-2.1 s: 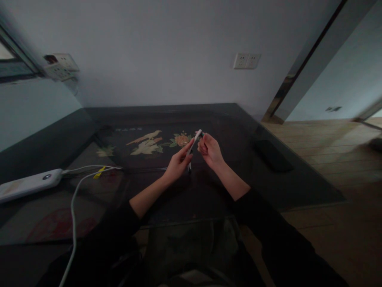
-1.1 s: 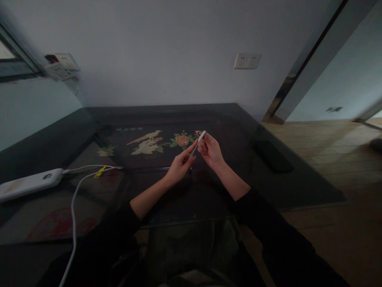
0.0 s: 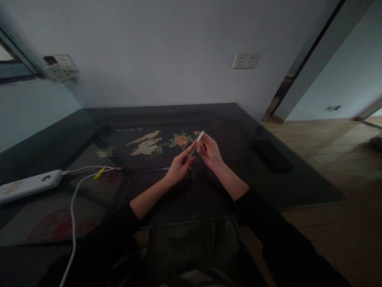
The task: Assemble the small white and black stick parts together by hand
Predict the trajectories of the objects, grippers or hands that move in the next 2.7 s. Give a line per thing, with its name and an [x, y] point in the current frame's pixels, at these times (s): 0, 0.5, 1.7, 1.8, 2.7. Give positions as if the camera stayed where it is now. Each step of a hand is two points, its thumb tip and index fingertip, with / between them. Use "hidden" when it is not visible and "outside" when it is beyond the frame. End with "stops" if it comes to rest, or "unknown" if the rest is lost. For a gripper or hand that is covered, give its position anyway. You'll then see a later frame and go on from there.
right hand: [203, 134]/[196, 136] [204, 133]/[202, 143] [203, 134]/[202, 141] stops

